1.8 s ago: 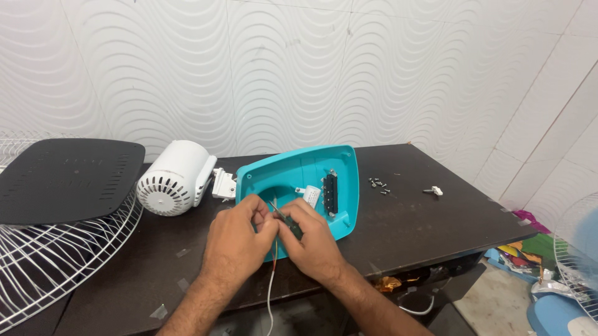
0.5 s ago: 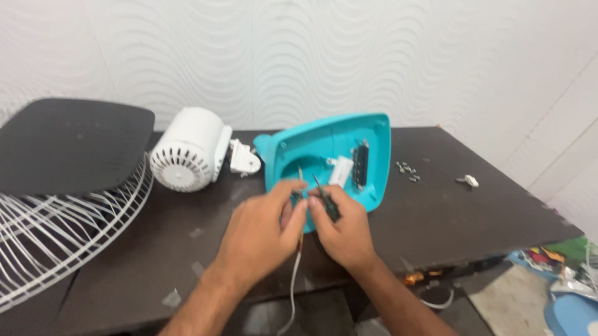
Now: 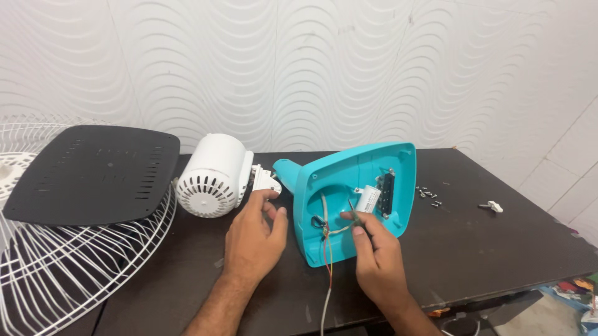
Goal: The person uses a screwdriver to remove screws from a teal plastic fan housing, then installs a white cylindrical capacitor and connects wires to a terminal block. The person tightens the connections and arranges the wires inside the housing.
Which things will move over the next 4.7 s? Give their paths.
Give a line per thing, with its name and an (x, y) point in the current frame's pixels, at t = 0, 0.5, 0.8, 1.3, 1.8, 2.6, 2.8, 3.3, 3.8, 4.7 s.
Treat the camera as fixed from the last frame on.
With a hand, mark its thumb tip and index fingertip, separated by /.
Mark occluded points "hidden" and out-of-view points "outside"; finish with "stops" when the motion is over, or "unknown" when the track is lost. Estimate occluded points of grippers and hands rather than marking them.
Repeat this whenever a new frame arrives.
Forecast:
teal plastic fan base housing: (353, 201) (355, 199) (359, 201) (362, 201) stops
green-handled screwdriver: (357, 221) (348, 231) (355, 230) (371, 225) (364, 223) (362, 229) (368, 225) (363, 223) (356, 230) (343, 243)
white power cord with wire ends: (329, 294) (329, 294) (329, 294) (329, 294) (326, 298) (320, 241) (315, 237) (299, 234) (295, 238) (297, 249)
left hand: (282, 213)/(274, 198) (310, 223)/(296, 201) (324, 244)/(308, 199) (318, 237)/(309, 207) (338, 295)/(318, 301) (339, 247)/(324, 254) (321, 248)/(317, 240) (318, 228)/(310, 216) (318, 226)/(316, 217) (318, 230)/(316, 212)
right hand: (356, 227)/(345, 216) (337, 232)/(337, 215) (341, 229)/(341, 218) (361, 222)/(356, 219) (354, 223)/(352, 221) (347, 227)/(343, 227) (354, 221)/(349, 223) (348, 219)/(342, 216) (342, 223)/(355, 219) (326, 239)/(333, 217)

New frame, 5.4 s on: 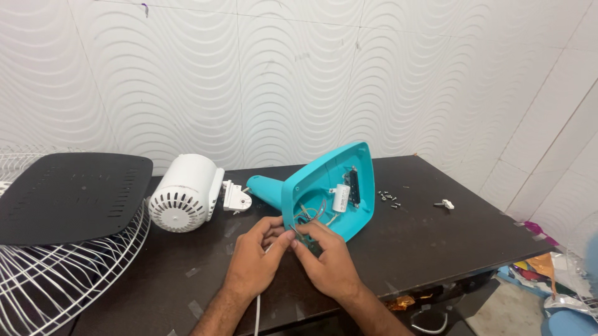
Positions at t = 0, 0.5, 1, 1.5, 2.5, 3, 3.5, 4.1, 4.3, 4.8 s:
teal plastic fan base housing: (328, 196) (328, 195) (324, 184) stops
white power cord with wire ends: (268, 248) (268, 253) (271, 247) (267, 250) (270, 247) (277, 257) (283, 249) (268, 238) (269, 242) (275, 256)
left hand: (291, 235)/(290, 223) (291, 233)/(288, 217) (290, 220)/(287, 207) (287, 219)/(285, 205) (290, 227)/(283, 205) (263, 211)/(261, 201) (294, 239)/(290, 240) (280, 228)/(275, 208) (285, 227)/(276, 191) (288, 230)/(275, 196)
right hand: (293, 243)/(292, 229) (295, 241)/(294, 225) (298, 237)/(296, 212) (294, 236)/(292, 211) (293, 239)/(293, 210) (297, 236)/(297, 209) stops

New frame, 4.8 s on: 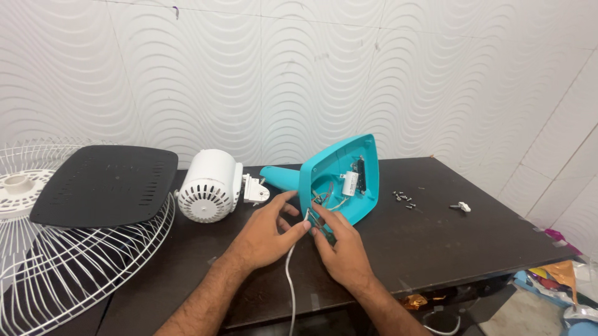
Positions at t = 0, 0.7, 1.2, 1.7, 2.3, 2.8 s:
green-handled screwdriver: (323, 231) (325, 229) (329, 230) (325, 222) (320, 229) (320, 209)
white power cord with wire ends: (292, 249) (306, 244) (305, 249) (292, 234) (290, 243) (287, 250)
left hand: (305, 225)/(292, 192) (233, 200)/(206, 167) (312, 229)/(295, 228) (303, 210)/(296, 215) (303, 210)/(296, 195) (301, 221)/(294, 205)
right hand: (314, 231)/(313, 203) (314, 229)/(317, 200) (321, 224)/(326, 213) (317, 225)/(318, 214) (311, 230)/(315, 229) (308, 207)/(305, 221)

